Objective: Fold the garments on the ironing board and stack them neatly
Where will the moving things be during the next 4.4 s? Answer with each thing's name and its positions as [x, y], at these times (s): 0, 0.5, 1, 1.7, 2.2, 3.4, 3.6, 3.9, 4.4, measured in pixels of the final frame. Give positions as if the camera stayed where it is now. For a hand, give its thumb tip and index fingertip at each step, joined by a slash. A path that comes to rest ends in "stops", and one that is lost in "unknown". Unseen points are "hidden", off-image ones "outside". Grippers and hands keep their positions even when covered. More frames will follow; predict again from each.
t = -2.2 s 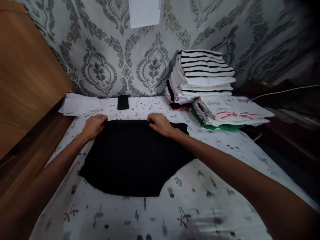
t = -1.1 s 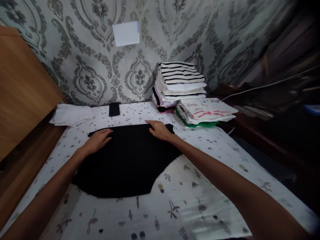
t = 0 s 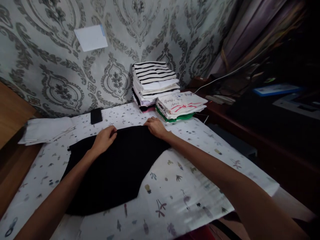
left hand: [116, 133]/[116, 133] [114, 126]/[116, 126] [111, 116]/[116, 115] [112, 130]/[114, 131] [114, 119]/[115, 118] [98, 135]/[100, 129] [82, 137]/[86, 134] [79, 135]/[81, 134] [75, 138]/[75, 137]
right hand: [148, 126]/[143, 127] [136, 127]/[134, 126] [135, 125]/[131, 120] [143, 125]/[144, 123] [149, 126]/[149, 124] [135, 124]/[134, 120] [120, 124]/[117, 119] [119, 121]/[118, 121] [119, 121]/[118, 120]

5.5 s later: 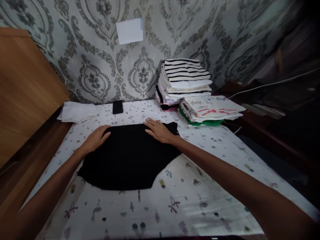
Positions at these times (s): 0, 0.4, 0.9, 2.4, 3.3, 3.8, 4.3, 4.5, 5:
black sleeveless top: [130, 154] [134, 154] [134, 156] [135, 143] stops
left hand: [109, 134]/[110, 128] [111, 138]/[108, 129] [93, 177]/[97, 165] [92, 152]/[91, 153] [90, 153]/[88, 154] [81, 153]/[84, 151] [87, 153]/[85, 150] [89, 152]/[86, 150] [85, 152]/[84, 150]
right hand: [146, 130]/[143, 124] [154, 131]/[152, 123] [154, 195]/[147, 173] [145, 143]/[143, 142] [166, 151]/[163, 147] [165, 156]/[168, 157] [167, 159]/[172, 161] [165, 160]/[169, 161] [153, 152]/[156, 155]

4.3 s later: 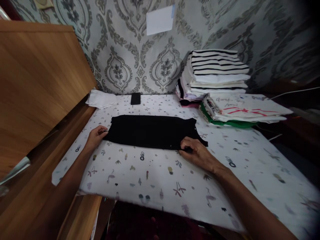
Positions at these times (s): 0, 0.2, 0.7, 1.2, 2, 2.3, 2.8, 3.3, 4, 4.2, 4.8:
black sleeveless top: [153, 131] [153, 132] [152, 131] [151, 131] [150, 130] [149, 130] [148, 130] [153, 131] [142, 130] stops
left hand: [108, 132]/[107, 130] [109, 132]/[107, 130] [107, 131]/[106, 129] [118, 130]/[118, 123] [156, 136]/[157, 126] [163, 137]/[164, 127] [192, 120]/[198, 120] [183, 112]/[187, 112] [147, 115]/[146, 114] [143, 117]/[144, 116] [139, 116]/[142, 116]
right hand: [180, 150]/[185, 151] [178, 150]/[182, 151] [167, 142]/[169, 144] [169, 142]/[170, 143] [211, 142]/[207, 140] [205, 142]/[205, 142] [207, 145]/[207, 146] [201, 140]/[202, 142] [144, 139]/[143, 138] [141, 141]/[141, 139] [160, 116]/[159, 115]

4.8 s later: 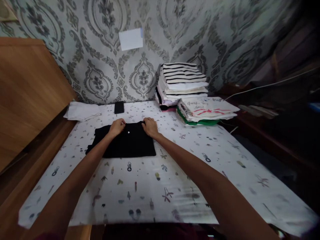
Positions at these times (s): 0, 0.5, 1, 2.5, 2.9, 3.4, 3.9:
black sleeveless top: [125, 140] [124, 142] [126, 140] [104, 139] [103, 138] [103, 141] [104, 140]
left hand: [123, 125]/[126, 125] [135, 139]/[131, 128] [137, 141]/[131, 129] [98, 130]/[100, 131] [98, 132]/[100, 128] [93, 136]/[93, 131] [87, 138]/[85, 135]
right hand: [143, 123]/[142, 122] [135, 131]/[134, 124] [144, 130]/[145, 125] [92, 140]/[95, 130] [102, 143]/[98, 142] [114, 132]/[111, 129] [115, 129]/[114, 124]

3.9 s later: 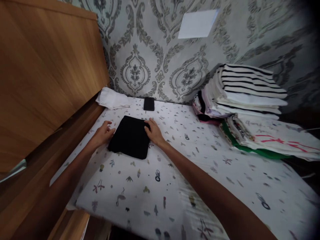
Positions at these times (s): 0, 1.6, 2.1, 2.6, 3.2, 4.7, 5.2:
black sleeveless top: [131, 137] [131, 141] [144, 139] [161, 153] [311, 140] hidden hidden
left hand: [116, 129]/[114, 125] [134, 125]/[132, 120] [134, 125]/[133, 124] [148, 139]/[144, 142] [278, 133]/[264, 118] [117, 104]/[118, 102] [115, 101]/[114, 104]
right hand: [144, 127]/[143, 122] [138, 151]/[146, 137] [157, 145]/[161, 128] [169, 155]/[169, 149] outside unknown

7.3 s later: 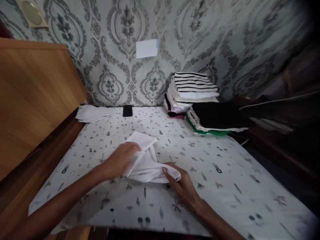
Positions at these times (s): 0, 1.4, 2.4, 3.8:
white T-shirt: [146, 160] [152, 173] [148, 136] [147, 164]
left hand: [129, 156]/[140, 152] [103, 151]/[99, 149] unknown
right hand: [164, 168]/[158, 170] [190, 167]/[185, 154] [175, 102]/[175, 99] [216, 227]/[230, 233]

